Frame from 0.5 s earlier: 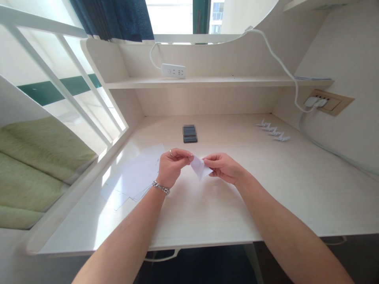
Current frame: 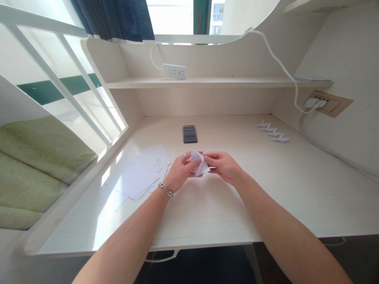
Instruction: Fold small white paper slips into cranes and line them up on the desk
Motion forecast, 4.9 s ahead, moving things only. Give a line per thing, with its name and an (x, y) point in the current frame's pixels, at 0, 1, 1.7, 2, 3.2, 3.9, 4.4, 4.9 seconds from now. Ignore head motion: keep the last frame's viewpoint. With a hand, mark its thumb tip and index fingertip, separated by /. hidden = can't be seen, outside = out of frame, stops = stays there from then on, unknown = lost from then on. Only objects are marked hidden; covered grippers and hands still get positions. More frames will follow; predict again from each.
left hand: (201, 161)/(202, 153) (198, 163)/(200, 159) (198, 160)/(197, 158) (198, 162)/(199, 159) (199, 168)/(202, 168) (200, 171)/(201, 172) (197, 164)/(199, 156) (197, 164)/(198, 150)
right hand: (203, 157)/(200, 159) (200, 160)/(197, 160) (198, 160)/(196, 159) (197, 162)/(197, 160) (200, 159)/(197, 160) stops

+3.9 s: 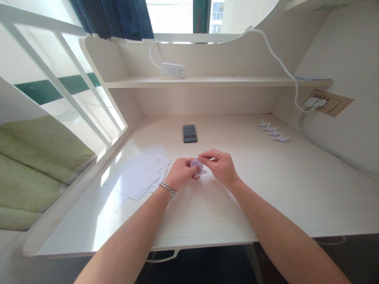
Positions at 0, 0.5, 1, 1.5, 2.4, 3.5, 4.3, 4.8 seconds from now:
folded white paper slip: (198, 166) (195, 162) (195, 161) (198, 161) (201, 159) (202, 160) (203, 160) (200, 163)
left hand: (200, 171)/(201, 172) (197, 163)/(199, 156) (196, 163)/(198, 150) (199, 162)/(195, 156) (197, 155)/(199, 155) (200, 158)/(200, 159) stops

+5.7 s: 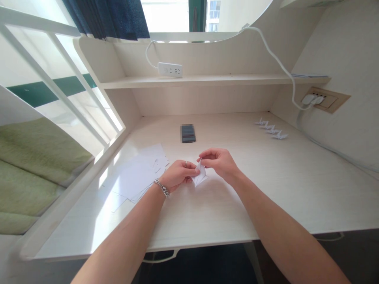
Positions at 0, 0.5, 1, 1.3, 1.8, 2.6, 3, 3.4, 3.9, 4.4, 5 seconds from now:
folded white paper slip: (200, 173) (200, 173) (201, 174) (199, 164) (196, 161) stops
left hand: (202, 173)/(198, 175) (202, 172)/(198, 174) (203, 170)/(200, 174) (201, 164)/(200, 163) (202, 164)/(198, 157) (198, 160)/(195, 153) (201, 164)/(196, 158) (199, 161)/(196, 162) (199, 162)/(195, 163) (193, 161)/(193, 155) (194, 159)/(192, 160)
right hand: (201, 163)/(199, 158) (199, 160)/(199, 156) (198, 161)/(198, 158) (200, 154)/(199, 153) (199, 159)/(200, 157) (198, 160)/(199, 158) (198, 159)/(200, 153) (198, 160)/(199, 159) (199, 156)/(201, 159) (200, 159)/(200, 161) (198, 158)/(198, 162)

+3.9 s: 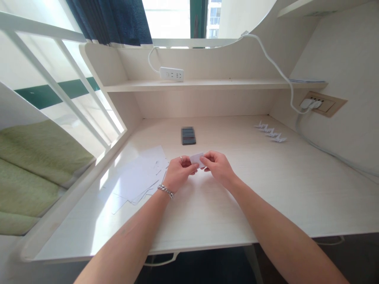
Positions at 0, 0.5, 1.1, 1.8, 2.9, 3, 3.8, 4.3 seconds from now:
left hand: (199, 164)/(196, 165) (193, 164)/(193, 158) (194, 161)/(193, 162) (197, 159)/(195, 155) (196, 160)/(196, 155) (197, 160)/(196, 156) (193, 160)/(190, 157) (195, 164)/(195, 152)
right hand: (200, 158)/(202, 161) (200, 161)/(201, 163) (199, 161)/(198, 164) (199, 161)/(195, 156) (196, 160)/(193, 159) (197, 160)/(194, 160) (200, 157)/(195, 158) (201, 157)/(198, 153)

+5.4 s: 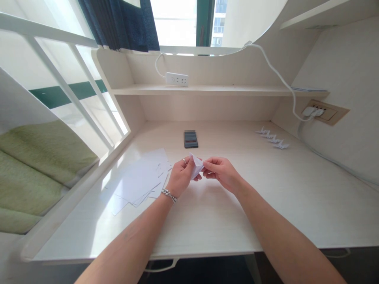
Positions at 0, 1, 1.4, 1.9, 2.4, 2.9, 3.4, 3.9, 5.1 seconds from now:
left hand: (197, 157)/(201, 162) (197, 167)/(197, 163) (201, 169)/(200, 165) (194, 167)/(193, 159) (197, 161)/(195, 160) (199, 162)/(198, 162) (202, 164)/(202, 163) (202, 163)/(200, 160) (204, 173)/(200, 158)
right hand: (204, 163)/(204, 168) (201, 168)/(195, 162) (204, 164)/(197, 163) (201, 163)/(200, 161) (199, 165)/(198, 165) (199, 165)/(195, 160) (200, 166)/(195, 160) (203, 164)/(199, 161) (203, 162)/(201, 161)

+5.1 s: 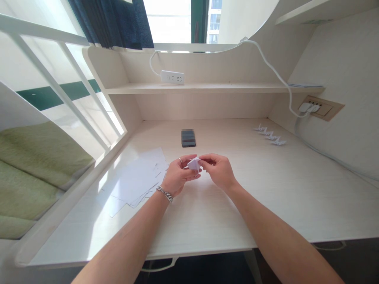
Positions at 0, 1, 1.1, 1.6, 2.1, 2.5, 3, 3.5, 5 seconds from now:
left hand: (201, 172)/(197, 157) (201, 173)/(202, 162) (201, 171)/(203, 162) (201, 171)/(203, 162) (201, 171)/(202, 164) (201, 169)/(200, 163) (201, 170)/(200, 163) (201, 166)/(198, 163) (196, 168)/(197, 160)

